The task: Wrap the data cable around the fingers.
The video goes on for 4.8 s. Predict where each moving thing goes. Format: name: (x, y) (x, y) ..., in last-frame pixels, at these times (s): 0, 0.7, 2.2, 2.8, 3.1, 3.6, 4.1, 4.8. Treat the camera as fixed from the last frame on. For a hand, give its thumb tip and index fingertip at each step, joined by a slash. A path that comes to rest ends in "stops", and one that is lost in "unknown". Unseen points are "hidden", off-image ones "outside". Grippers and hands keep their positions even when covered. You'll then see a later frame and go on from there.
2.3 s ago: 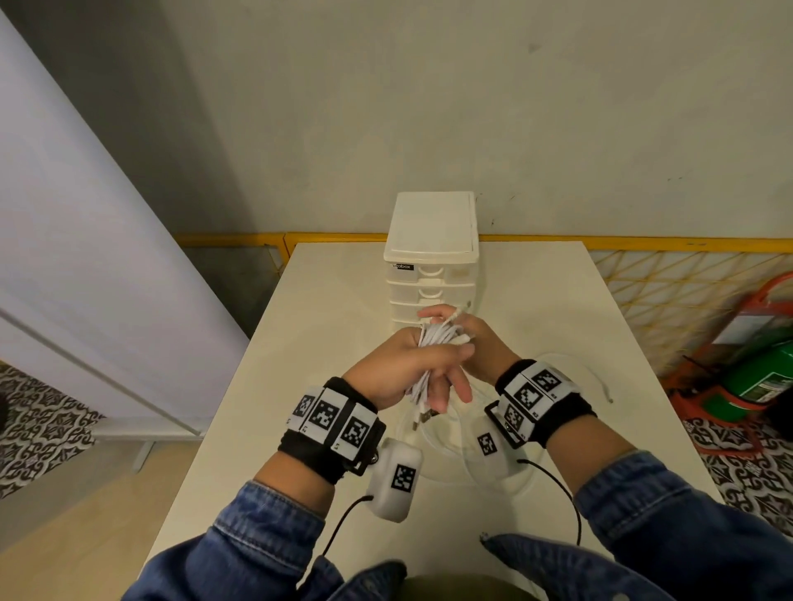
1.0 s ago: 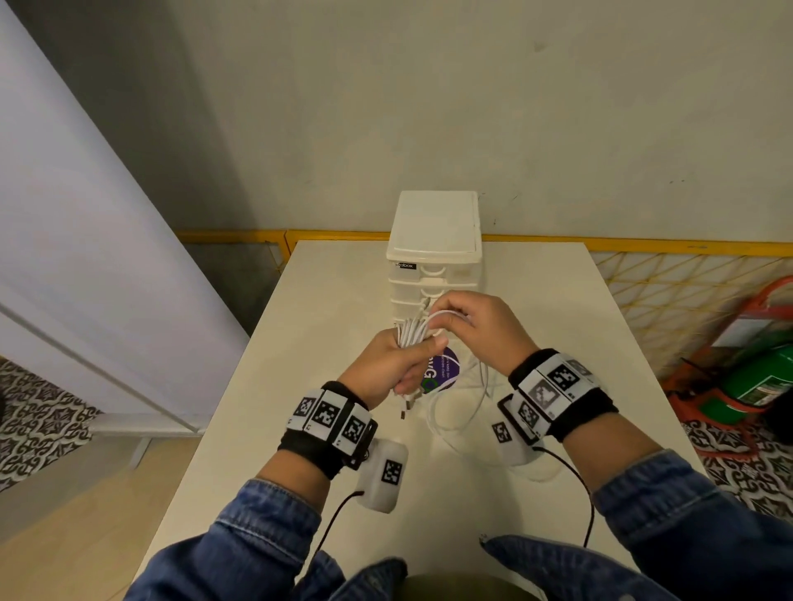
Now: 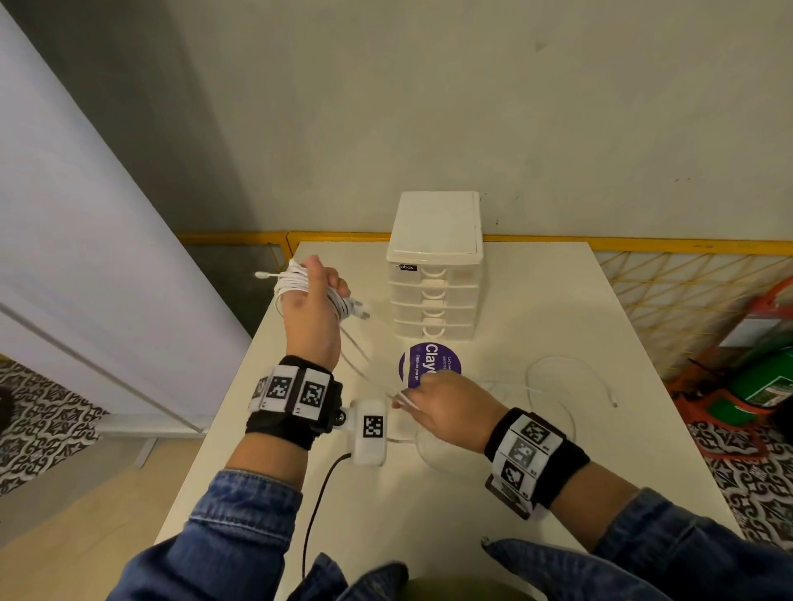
white data cable bundle: (310, 291) (411, 346) (375, 308) (420, 318) (357, 291) (370, 305) (404, 331) (267, 290)
left hand: (314, 256)/(327, 266) (441, 346)/(424, 364) (403, 282)/(392, 318) (424, 280)/(430, 316) (358, 245)/(358, 272) (422, 314)/(403, 320) (444, 331)/(419, 352) (285, 259)/(280, 288)
right hand: (402, 402)/(402, 402) (436, 329)/(444, 332) (441, 327)/(428, 332) (430, 346)/(413, 349) (420, 398)/(412, 404) (406, 370)/(399, 373) (452, 345)/(467, 342) (551, 368)/(542, 380)

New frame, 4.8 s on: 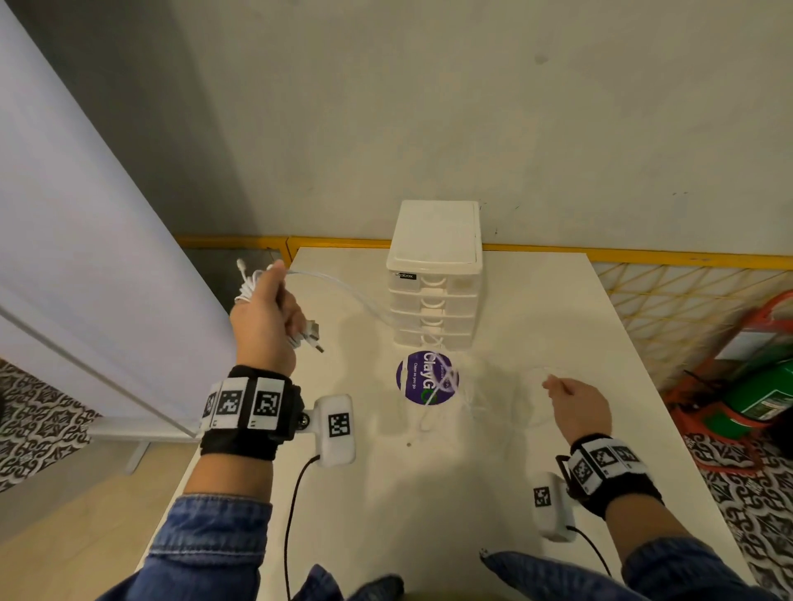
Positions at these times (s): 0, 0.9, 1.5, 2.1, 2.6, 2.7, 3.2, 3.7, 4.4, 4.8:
white data cable bundle: (266, 297) (408, 328) (381, 317) (374, 319) (426, 352) (428, 353) (413, 335) (414, 330) (320, 269) (386, 317)
left hand: (286, 267)/(280, 296) (443, 321)/(429, 354) (370, 256)/(391, 282) (408, 304)/(399, 353) (460, 354)/(448, 379) (455, 362)/(448, 375) (435, 310)/(429, 329) (434, 309)/(432, 331) (312, 228)/(342, 253) (422, 321)/(404, 360)
right hand: (549, 379)/(540, 391) (497, 259)/(481, 255) (415, 386)/(405, 393) (417, 346)/(410, 347) (443, 324)/(420, 320) (450, 324)/(421, 319) (422, 377)/(427, 380) (451, 362)/(443, 312) (414, 396)/(403, 394) (426, 347)/(419, 352)

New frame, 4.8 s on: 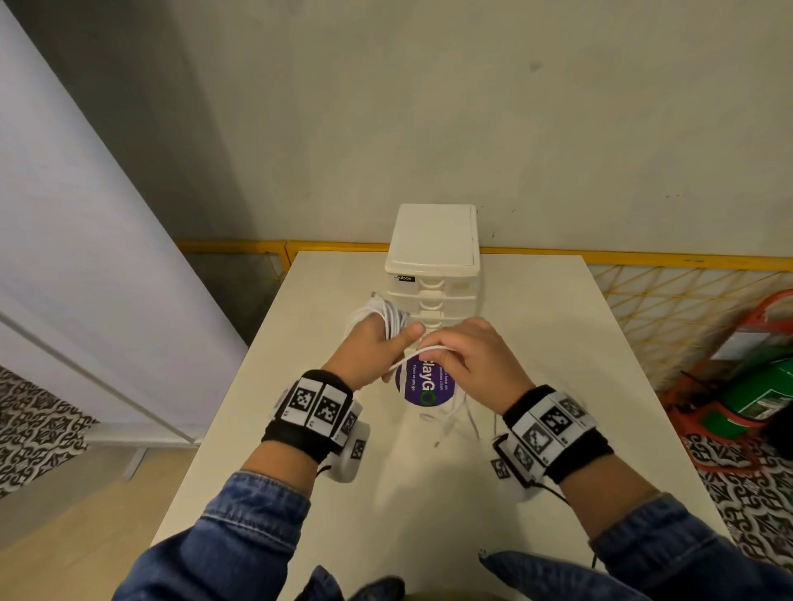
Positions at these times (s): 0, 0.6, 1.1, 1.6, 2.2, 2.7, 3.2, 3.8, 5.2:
white data cable bundle: (385, 318) (328, 307) (332, 304) (397, 325) (438, 345) (435, 344) (387, 290) (349, 286) (394, 306)
left hand: (421, 322)/(404, 360) (354, 294)/(343, 307) (361, 294)/(349, 308) (428, 331)/(411, 355) (465, 367)/(443, 380) (465, 363)/(457, 359) (409, 255)/(400, 276) (409, 293)/(380, 310) (381, 259)/(405, 286)
right hand: (425, 347)/(418, 352) (510, 356)/(507, 380) (537, 379)/(534, 354) (445, 329)/(427, 320) (458, 284)/(449, 271) (463, 298)/(451, 287) (431, 381)/(419, 386) (414, 383)/(393, 385) (462, 371)/(446, 359)

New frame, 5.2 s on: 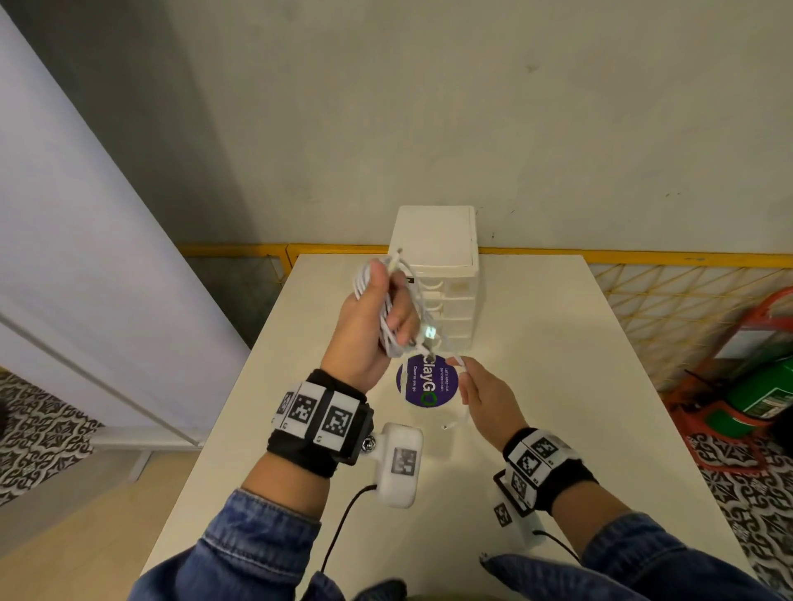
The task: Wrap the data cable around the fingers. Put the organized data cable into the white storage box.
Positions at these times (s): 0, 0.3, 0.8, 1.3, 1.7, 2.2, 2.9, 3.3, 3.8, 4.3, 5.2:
white data cable bundle: (392, 307) (331, 295) (411, 363) (423, 380) (416, 384) (393, 365) (385, 295) (390, 297) (396, 298) (412, 327) (431, 356)
translucent plastic drawer: (446, 343) (446, 343) (446, 343) (446, 343) (446, 343) (435, 339) (428, 337) (429, 342) (429, 361) (429, 374) (429, 374)
left hand: (377, 261)/(401, 287) (317, 258)/(344, 273) (411, 305)/(432, 375) (464, 374)/(451, 390) (447, 372)/(442, 390) (395, 298)/(406, 319) (405, 256)/(411, 252) (404, 258)/(410, 258) (409, 254)/(409, 266) (421, 284)/(413, 308) (427, 322)/(423, 331)
right hand: (461, 371)/(446, 359) (438, 394)/(427, 381) (431, 330)/(424, 332) (438, 337)/(431, 354) (426, 338)/(436, 357) (404, 305)/(402, 326) (427, 350)/(420, 340) (432, 358)/(425, 341) (427, 407)/(422, 387) (435, 307)/(439, 284) (444, 340)/(445, 327)

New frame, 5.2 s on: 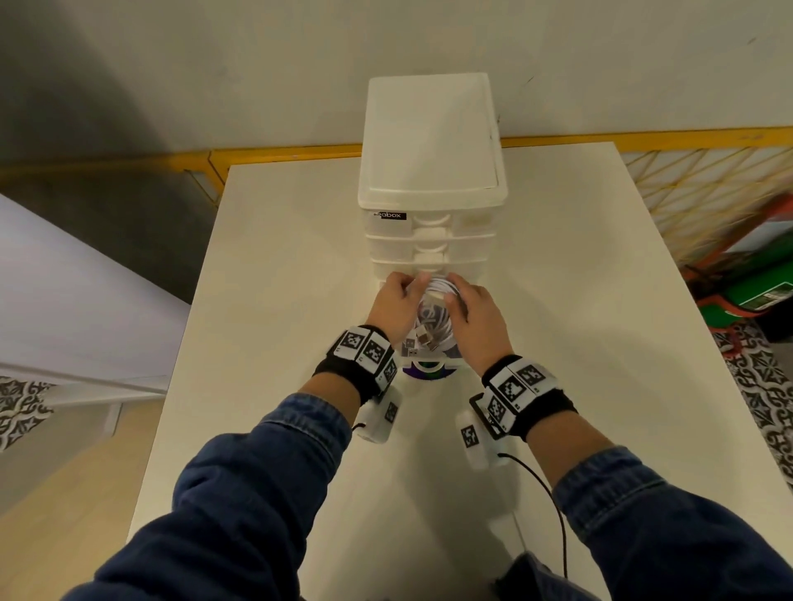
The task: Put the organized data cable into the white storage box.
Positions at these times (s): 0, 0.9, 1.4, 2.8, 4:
white data cable bundle: (434, 316) (430, 311) (418, 318) (423, 294) hidden
translucent plastic drawer: (431, 332) (431, 332) (420, 326) (432, 297) (431, 289)
left hand: (425, 271)/(419, 280) (408, 294)/(408, 301) (345, 186)/(338, 191) (406, 171)/(384, 164) (406, 173)/(382, 166)
right hand: (451, 296)/(450, 273) (439, 326)/(441, 287) (420, 361)/(440, 296) (438, 329)/(417, 293) (447, 288)/(480, 271)

